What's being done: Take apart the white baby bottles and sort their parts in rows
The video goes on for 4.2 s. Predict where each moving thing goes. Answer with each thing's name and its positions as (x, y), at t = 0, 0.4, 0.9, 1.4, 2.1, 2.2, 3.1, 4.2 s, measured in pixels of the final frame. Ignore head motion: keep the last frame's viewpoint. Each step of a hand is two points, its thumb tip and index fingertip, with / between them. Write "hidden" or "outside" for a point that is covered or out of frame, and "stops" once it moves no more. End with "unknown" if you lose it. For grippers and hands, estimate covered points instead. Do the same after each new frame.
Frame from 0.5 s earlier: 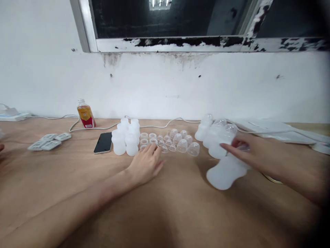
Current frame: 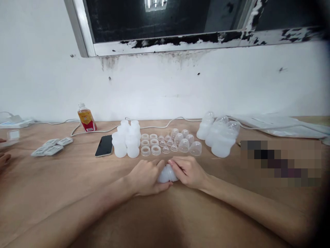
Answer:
white baby bottle body: (163, 175) (139, 167) (140, 163) (152, 167) (154, 163) (152, 162) (110, 156) (114, 156)
clear dome bottle cap: (178, 171) (216, 148) (189, 154) stops
clear screw ring with nipple: (173, 173) (150, 159) (150, 159) (167, 165) (169, 161) (168, 159) (170, 177) (166, 171)
left hand: (171, 183)/(165, 170) (153, 167)/(149, 163) (151, 167)/(146, 162) (165, 176)/(157, 160) (164, 174)/(155, 156) (163, 174)/(154, 158) (114, 154)/(112, 142) (172, 178)/(171, 160)
right hand: (169, 163)/(172, 174) (206, 147)/(201, 143) (183, 157)/(186, 146) (159, 169)/(158, 165) (167, 158)/(165, 161) (166, 160)/(163, 159) (173, 174)/(172, 173) (168, 165)/(168, 167)

